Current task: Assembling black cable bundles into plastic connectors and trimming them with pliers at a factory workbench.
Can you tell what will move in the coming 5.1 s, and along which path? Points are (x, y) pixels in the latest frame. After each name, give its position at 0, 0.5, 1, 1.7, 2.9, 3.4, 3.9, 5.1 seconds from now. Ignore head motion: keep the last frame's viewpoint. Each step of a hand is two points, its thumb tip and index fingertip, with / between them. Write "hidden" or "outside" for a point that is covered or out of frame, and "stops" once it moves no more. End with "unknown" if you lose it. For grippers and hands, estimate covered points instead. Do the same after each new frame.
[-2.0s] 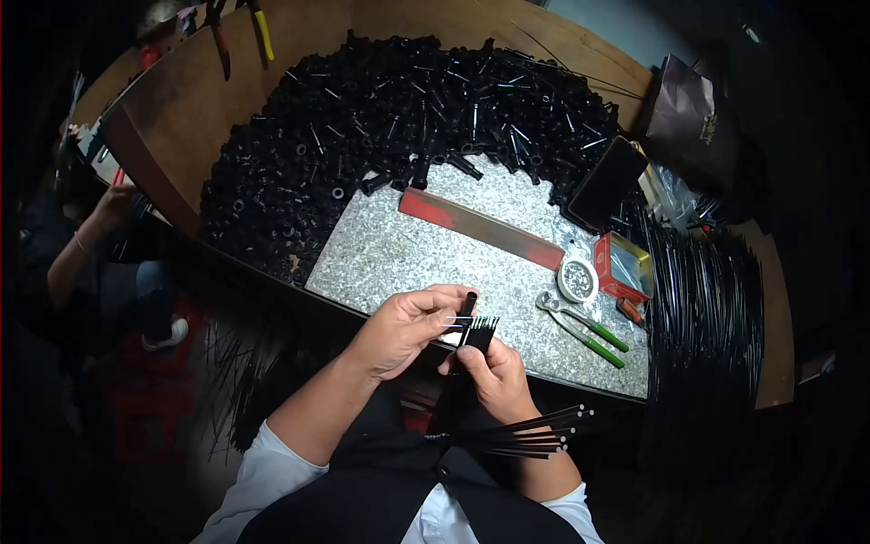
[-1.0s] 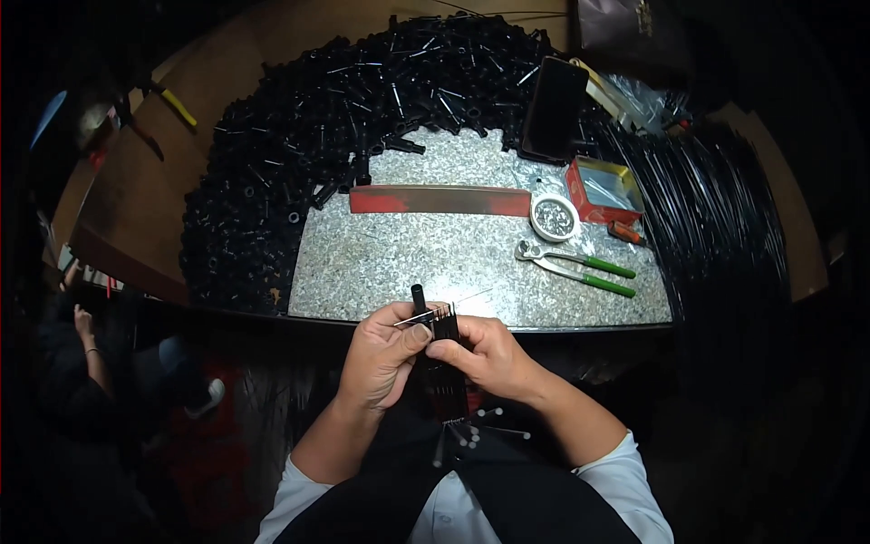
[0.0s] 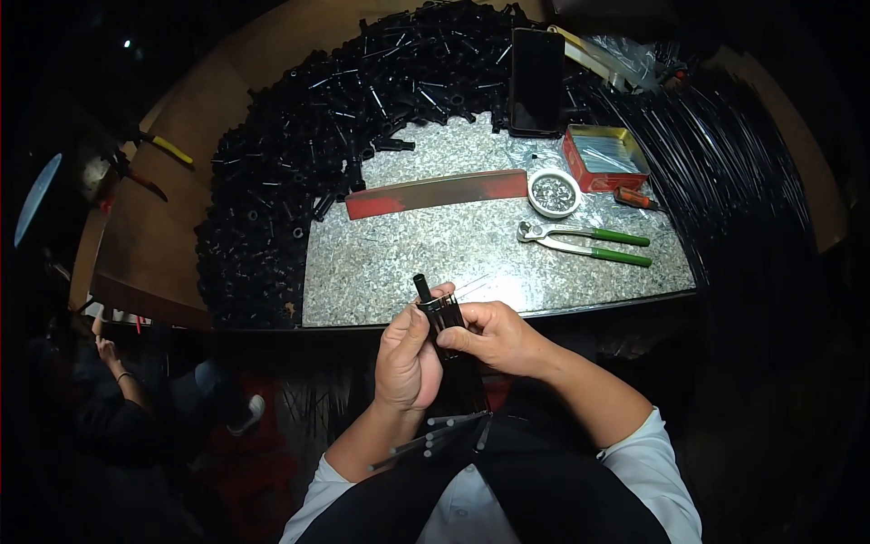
bundle of thin black rods: (457, 364) (464, 361) (465, 355) (452, 360) (454, 377) (455, 377) (455, 370) (439, 365)
narrow black plastic connector: (423, 290) (430, 290) (446, 280) (447, 281) hidden hidden hidden hidden
flared black plastic sleeve: hidden hidden hidden (424, 139) (439, 263) (427, 265) (433, 255) (422, 266)
left hand: (412, 309)/(440, 293) (413, 306)/(445, 291) (430, 299)/(461, 284) (433, 302)/(465, 275) (446, 309)/(486, 305) (442, 304)/(486, 307) (440, 302)/(482, 306) (418, 312)/(458, 294)
right hand: (437, 335)/(442, 342) (448, 326)/(452, 343) (457, 318)/(463, 322) (423, 145)/(425, 136) (445, 283)/(408, 228) (435, 285)/(401, 250) (430, 274)/(415, 237) (429, 328)/(434, 311)

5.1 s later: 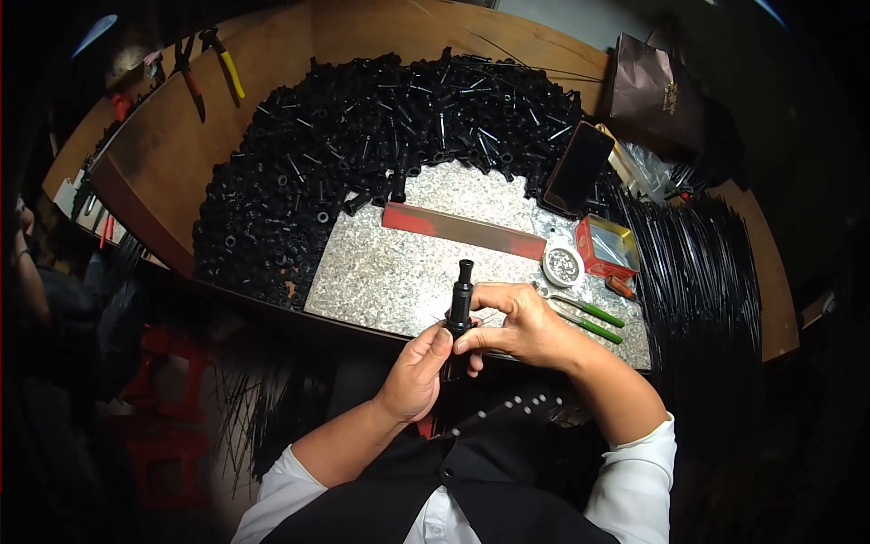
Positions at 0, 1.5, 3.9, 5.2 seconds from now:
bundle of thin black rods: (453, 381) (430, 392) (353, 345) (338, 355)
flared black plastic sleeve: (462, 291) (424, 311) (341, 299) (315, 337)
left hand: (445, 330)/(480, 324) (424, 362)/(451, 333) (384, 327)/(341, 286) (379, 346)/(361, 337)
right hand: (459, 346)/(463, 333) (442, 366)/(440, 381) (368, 332)/(381, 334) (437, 357)/(446, 326)

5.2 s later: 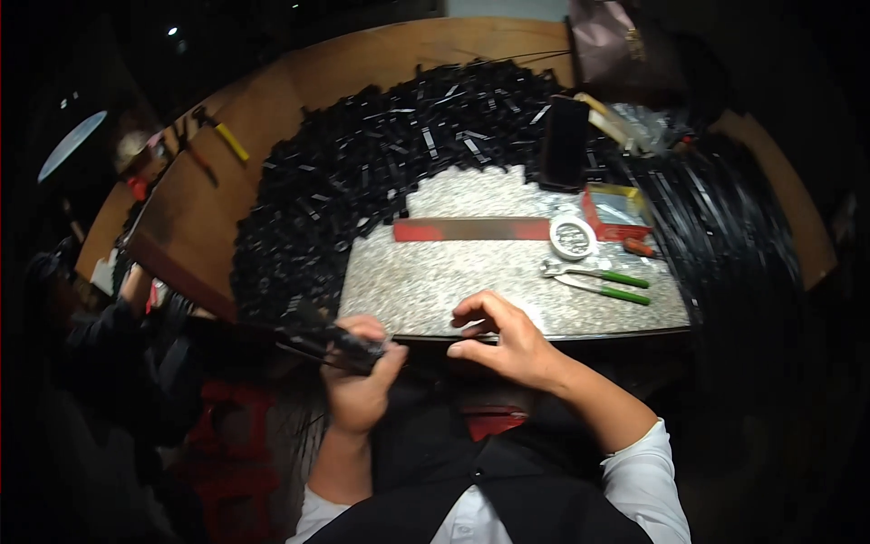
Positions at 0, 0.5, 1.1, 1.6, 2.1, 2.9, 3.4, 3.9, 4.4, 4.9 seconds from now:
bundle of thin black rods: (362, 356) (369, 350) (378, 353) (398, 363) (410, 365) (413, 358) (414, 357) (419, 355) (406, 354) (434, 358)
flared black plastic sleeve: (340, 343) (347, 334) (361, 343) (385, 350) (399, 349) (406, 341) (408, 342) (411, 341) (396, 339) (431, 340)
green-handled pincers: (591, 280) (591, 279) (555, 278) (490, 319) (484, 384) (487, 370) (493, 364) (496, 366) (498, 364) (510, 367)
left hand: (398, 343)/(379, 337) (403, 341)/(389, 342) (407, 340)/(396, 346) (430, 395)/(417, 324) (447, 401)/(440, 354) (460, 391)/(445, 354) (455, 388)/(447, 351) (460, 391)/(442, 365) (432, 399)/(430, 332) (481, 381)/(444, 344)
right hand: (456, 347)/(460, 317) (598, 302)/(612, 286) (553, 315)/(577, 308) (524, 317)/(532, 300) (515, 405)/(517, 385) (521, 390)/(520, 355) (526, 383)/(521, 337) (527, 390)/(533, 370) (537, 388)/(540, 359) (552, 375)/(564, 356)

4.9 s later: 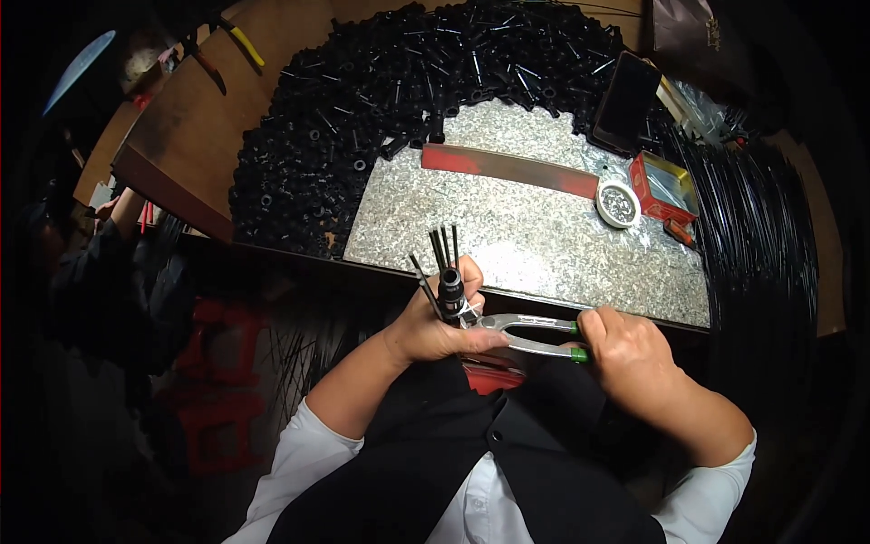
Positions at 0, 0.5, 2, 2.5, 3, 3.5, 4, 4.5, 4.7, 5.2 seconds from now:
bundle of thin black rods: (451, 310) (423, 299) (452, 304) (449, 356) (433, 317) (438, 299) (457, 307) (447, 301) (447, 303) (441, 305)
flared black plastic sleeve: (451, 288) (415, 279) (448, 281) (459, 350) (439, 310) (443, 284) (465, 298) (444, 281) (443, 282) (443, 289)
green-handled pincers: (536, 335) (526, 321) (547, 316) (539, 397) (523, 374) (520, 355) (542, 328) (525, 337) (523, 335) (594, 253)
left hand: (500, 344)/(465, 296) (470, 320)/(440, 286) (493, 341)/(468, 308) (475, 414)/(499, 345) (464, 383)/(489, 316) (452, 362)/(486, 299) (498, 357)/(494, 308) (483, 345)/(485, 301) (480, 345)/(483, 305) (487, 341)/(478, 284)
right hand: (577, 350)/(594, 332) (552, 372)/(574, 348) (616, 305)/(631, 320) (570, 449)/(561, 441) (572, 391)/(559, 411) (565, 380)/(554, 392) (589, 357)/(567, 304) (550, 368)/(535, 336) (532, 367)/(538, 343) (614, 270)/(619, 263)

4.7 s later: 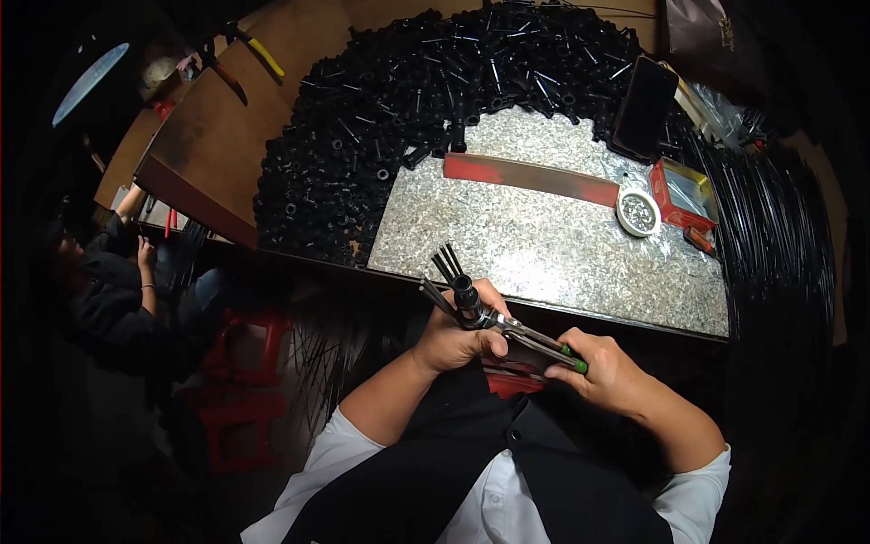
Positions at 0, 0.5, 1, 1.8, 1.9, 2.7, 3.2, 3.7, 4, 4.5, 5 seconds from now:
bundle of thin black rods: (468, 313) (463, 314) (463, 315) (467, 309) (470, 311) (488, 327) (484, 329) (479, 326) (478, 326) (464, 326) (418, 322)
flared black plastic sleeve: (465, 292) (464, 298) (464, 304) (468, 297) (472, 297) (494, 312) (491, 319) (486, 312) (484, 312) (469, 312) (412, 304)
green-handled pincers: (542, 344) (613, 263) (611, 192) (618, 179) (628, 201) (575, 294) (588, 264) (557, 288) (554, 282) (552, 296) (505, 311)
left hand: (499, 354)/(504, 314) (506, 350)/(499, 293) (507, 349)/(491, 331) (513, 342)/(499, 283) (515, 341)/(500, 281) (529, 366)/(509, 295) (524, 366)/(517, 304) (518, 365)/(499, 283) (510, 368)/(503, 283) (493, 370)/(495, 285) (454, 364)/(476, 283)
right hand: (550, 376)/(557, 352) (633, 280)/(637, 273) (634, 215)/(645, 209) (636, 211)/(641, 213) (600, 243)/(596, 247) (520, 326)/(517, 322) (526, 301)/(528, 300) (500, 329)/(499, 325) (500, 330)/(498, 325) (491, 334)/(488, 327) (517, 361)/(511, 311)

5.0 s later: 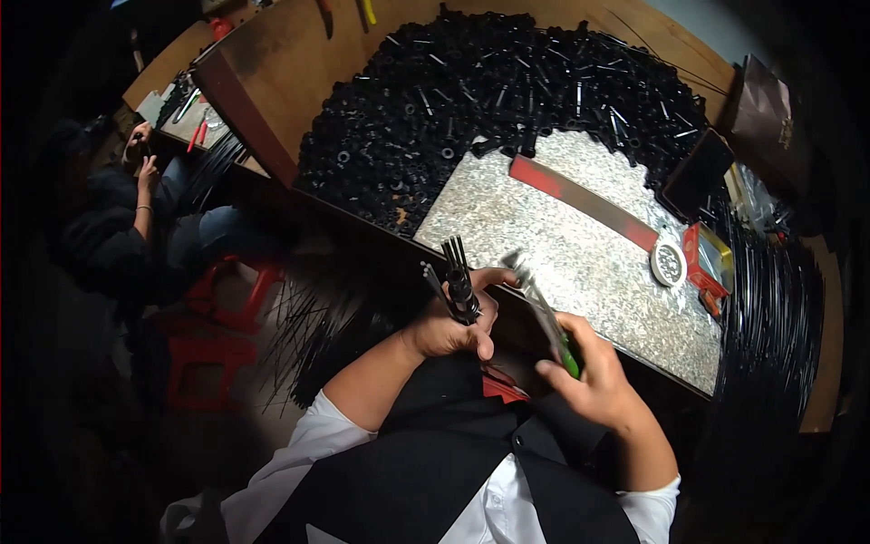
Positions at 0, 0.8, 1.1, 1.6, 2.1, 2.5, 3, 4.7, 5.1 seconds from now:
bundle of thin black rods: (461, 307) (482, 317) (489, 317) (483, 319) (484, 328) (471, 310) (449, 287) (595, 325) (598, 312)
flared black plastic sleeve: (459, 288) (485, 304) (491, 303) (486, 304) (486, 316) (468, 299) (360, 222) hidden hidden
green-handled pincers: (546, 318) (553, 354) (560, 349) (554, 355) (565, 371) (561, 351) (639, 306) hidden hidden
left hand: (493, 358)/(522, 284) (518, 373)/(536, 312) (526, 369)/(538, 311) (528, 368)/(539, 313) (527, 374)/(528, 344) (494, 339)/(521, 301) (325, 215)/(416, 209) (646, 269)/(657, 250) (453, 167)/(453, 150)
right hand: (544, 368)/(551, 319) (589, 370)/(579, 325) (606, 359)/(589, 320) (592, 377)/(581, 326) (610, 391)/(590, 348) (593, 385)/(590, 329) (543, 403)/(535, 373) (626, 291)/(620, 270) (649, 266)/(642, 258)

